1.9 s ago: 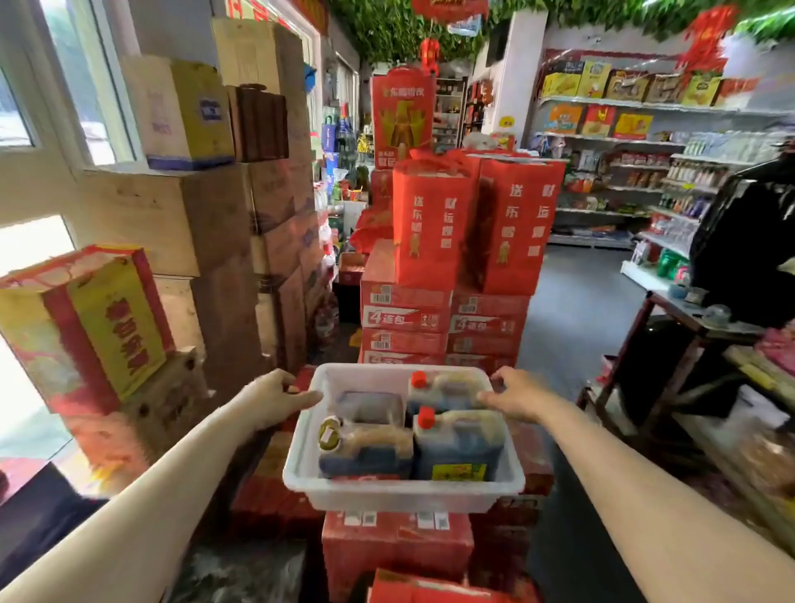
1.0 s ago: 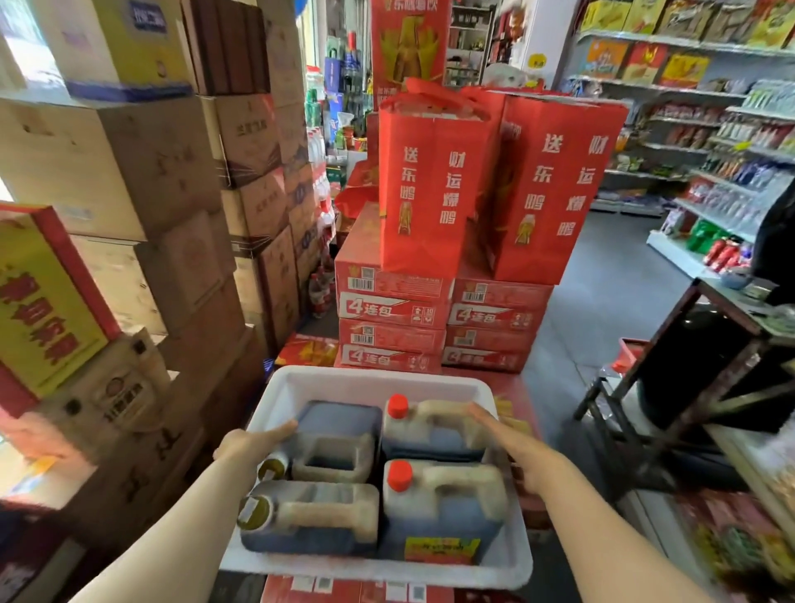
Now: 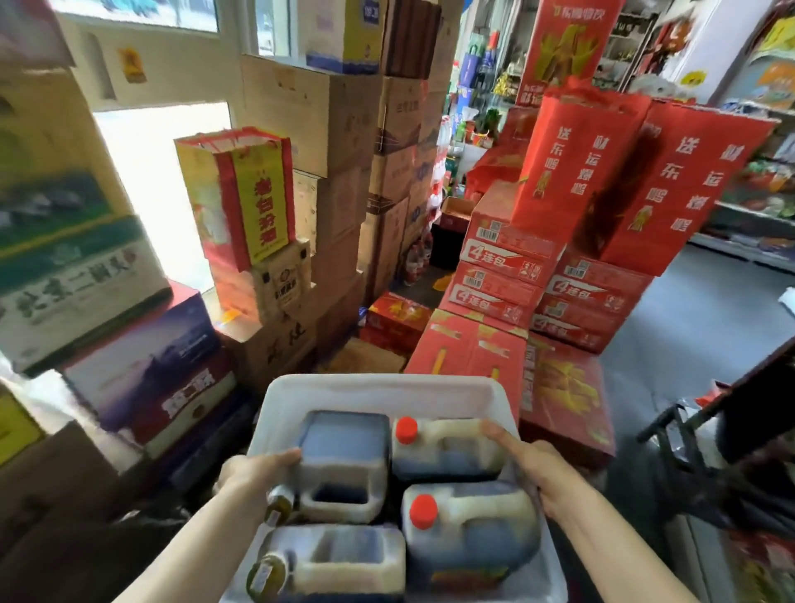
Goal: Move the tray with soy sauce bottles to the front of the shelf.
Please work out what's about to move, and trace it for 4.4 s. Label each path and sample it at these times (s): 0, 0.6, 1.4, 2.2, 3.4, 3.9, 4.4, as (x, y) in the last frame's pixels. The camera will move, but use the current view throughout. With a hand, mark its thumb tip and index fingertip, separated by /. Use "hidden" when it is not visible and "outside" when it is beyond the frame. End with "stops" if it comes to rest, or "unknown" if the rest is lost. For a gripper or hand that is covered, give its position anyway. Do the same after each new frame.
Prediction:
white plastic tray: (395, 504) outside hidden hidden hidden hidden hidden
gold-capped soy sauce jug: (338, 466) outside hidden hidden hidden hidden hidden
gold-capped soy sauce jug: (328, 563) outside hidden hidden hidden hidden hidden
red-capped soy sauce jug: (471, 532) outside hidden hidden hidden hidden hidden
red-capped soy sauce jug: (448, 448) outside hidden hidden hidden hidden hidden
left hand: (303, 451)/(260, 475) outside unknown
right hand: (482, 422)/(495, 450) outside unknown

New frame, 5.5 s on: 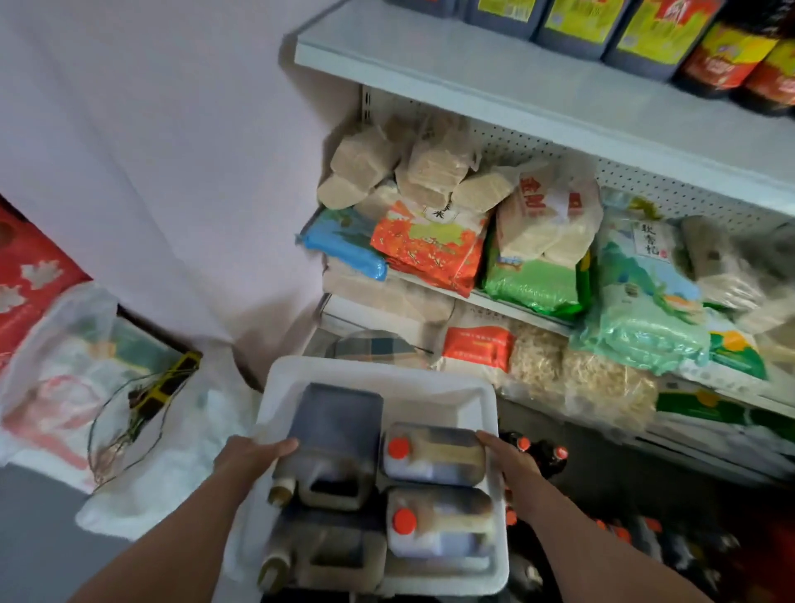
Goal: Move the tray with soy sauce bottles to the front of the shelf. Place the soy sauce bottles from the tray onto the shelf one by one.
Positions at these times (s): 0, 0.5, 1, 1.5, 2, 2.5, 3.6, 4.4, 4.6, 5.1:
white plastic tray: (371, 477) (364, 365) stops
gold-capped soy sauce jug: (330, 445) (337, 338) (342, 337) (343, 336) (347, 324) (347, 327) (353, 305) (351, 279) (353, 265) (359, 163)
gold-capped soy sauce jug: (325, 551) (320, 385) (326, 377) (327, 373) (334, 347) stops
red-capped soy sauce jug: (440, 521) (407, 393) (402, 389) stops
red-capped soy sauce jug: (434, 454) (411, 354) (410, 354) (411, 354) (409, 347) stops
left hand: (300, 442)/(261, 449) (315, 328)/(289, 330) (321, 326)/(285, 332) (325, 323)/(287, 330) (329, 317)/(307, 325) (327, 307)/(310, 322) (336, 317)/(336, 288) (333, 287)/(338, 270) (336, 270)/(339, 250) (339, 136)/(341, 136)
right hand: (470, 435)/(482, 458) (443, 349)/(450, 366) (438, 347)/(440, 361) (437, 347)/(440, 363) (408, 309)/(420, 318) (376, 295)/(386, 302) (370, 328)/(380, 304) (370, 282)/(373, 268) (377, 269)/(377, 254) (398, 143)/(396, 145)

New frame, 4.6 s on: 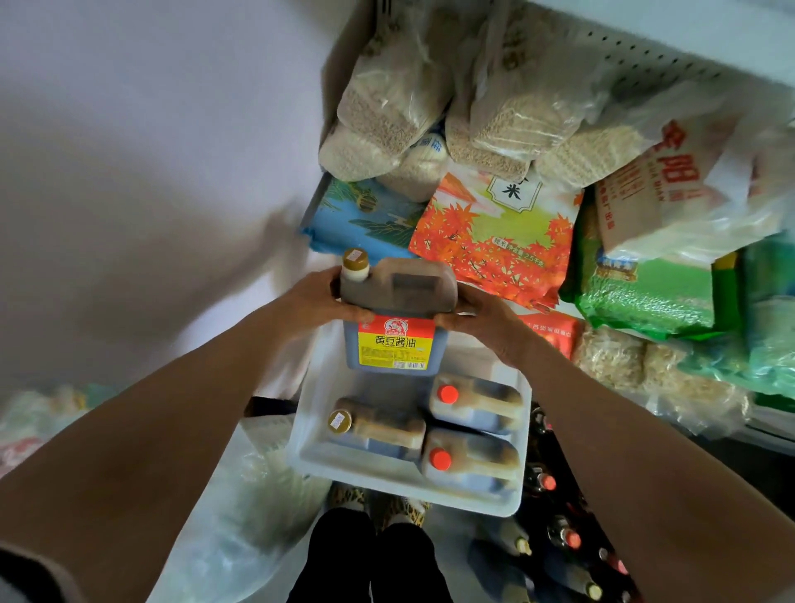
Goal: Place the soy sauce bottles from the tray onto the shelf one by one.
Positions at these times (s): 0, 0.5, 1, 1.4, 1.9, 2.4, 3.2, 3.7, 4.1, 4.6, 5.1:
gold-capped soy sauce jug: (396, 316) (464, 254) hidden outside outside outside hidden hidden hidden hidden hidden
gold-capped soy sauce jug: (378, 429) (378, 429) (378, 429) (378, 429) (378, 429) (378, 429) (378, 429) (378, 429) (377, 424) (379, 409) (374, 414)
left hand: (370, 322)/(370, 284) (408, 188)/(392, 143) unknown
right hand: (435, 320)/(432, 291) (565, 192)/(545, 181) unknown

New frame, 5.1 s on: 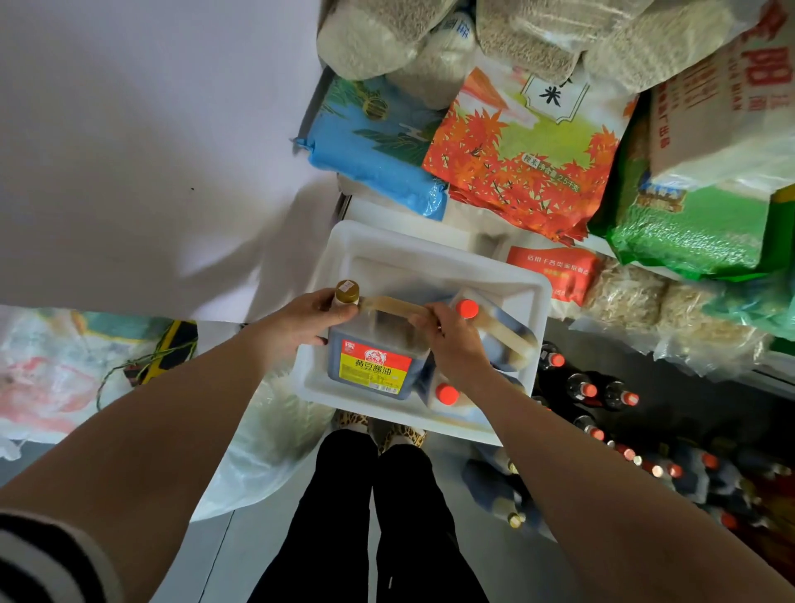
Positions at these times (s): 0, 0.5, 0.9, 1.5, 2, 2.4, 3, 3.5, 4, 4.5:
gold-capped soy sauce jug: (379, 348) (397, 263) hidden hidden hidden hidden hidden hidden hidden hidden
left hand: (355, 308)/(356, 299) (373, 162)/(360, 197) unknown
right hand: (418, 313)/(419, 319) (484, 192)/(471, 209) unknown

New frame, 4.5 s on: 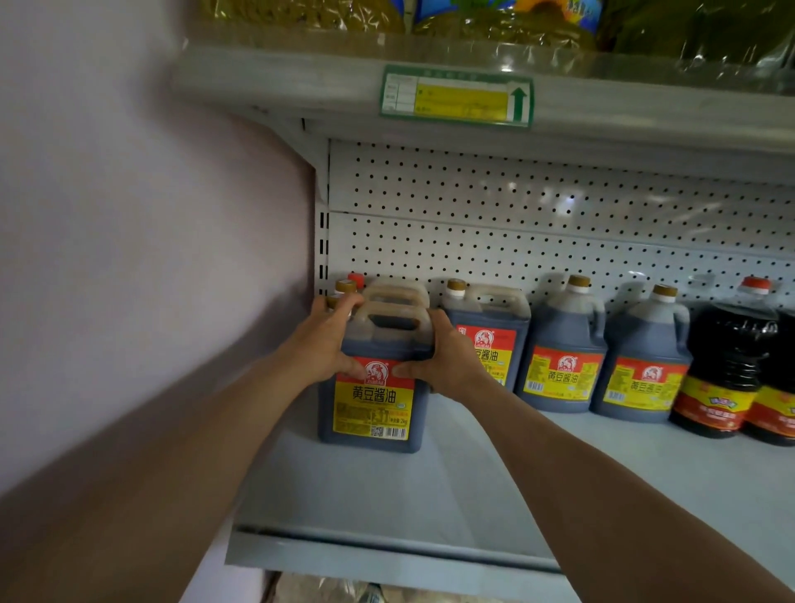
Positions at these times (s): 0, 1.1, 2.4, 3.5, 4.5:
left hand: (367, 376)/(364, 300) outside/(448, 586) outside outside unknown
right hand: (394, 371)/(419, 324) outside/(589, 555) outside outside outside

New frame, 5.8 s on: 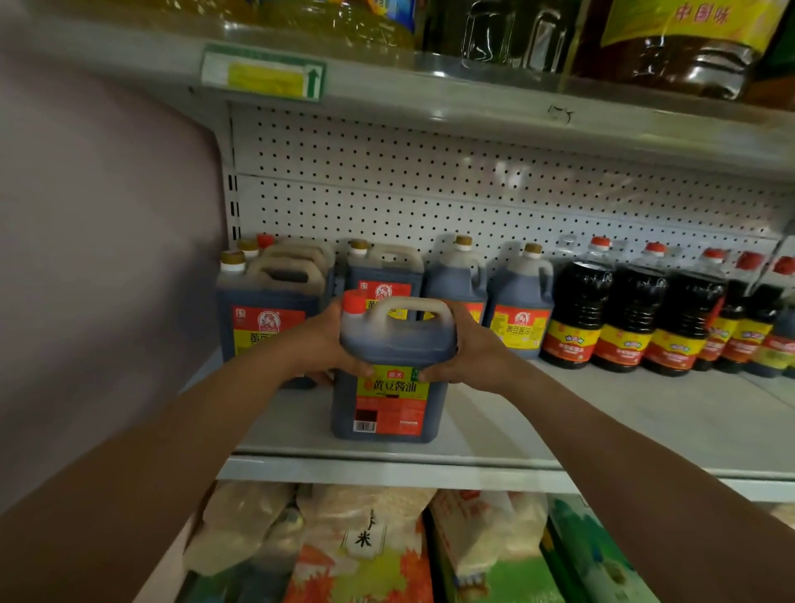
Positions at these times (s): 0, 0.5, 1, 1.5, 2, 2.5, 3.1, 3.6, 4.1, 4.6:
red-capped soy sauce jug: (393, 370) (385, 339) (384, 336) (385, 338) (385, 338) (385, 338) (385, 338) (385, 338) (385, 338) hidden
red-capped soy sauce jug: outside outside outside outside outside outside outside outside (379, 555) (388, 384)
left hand: (373, 377)/(364, 305) (368, 341)/(351, 287) (367, 332)/(322, 295) (387, 602)/(334, 549) outside outside outside outside (346, 483)/(330, 501) (365, 301)/(342, 325)
right hand: (419, 377)/(431, 307) (407, 342)/(420, 290) (428, 350)/(455, 309) outside/(476, 555) outside outside outside outside (420, 451)/(431, 470) (430, 302)/(434, 316)

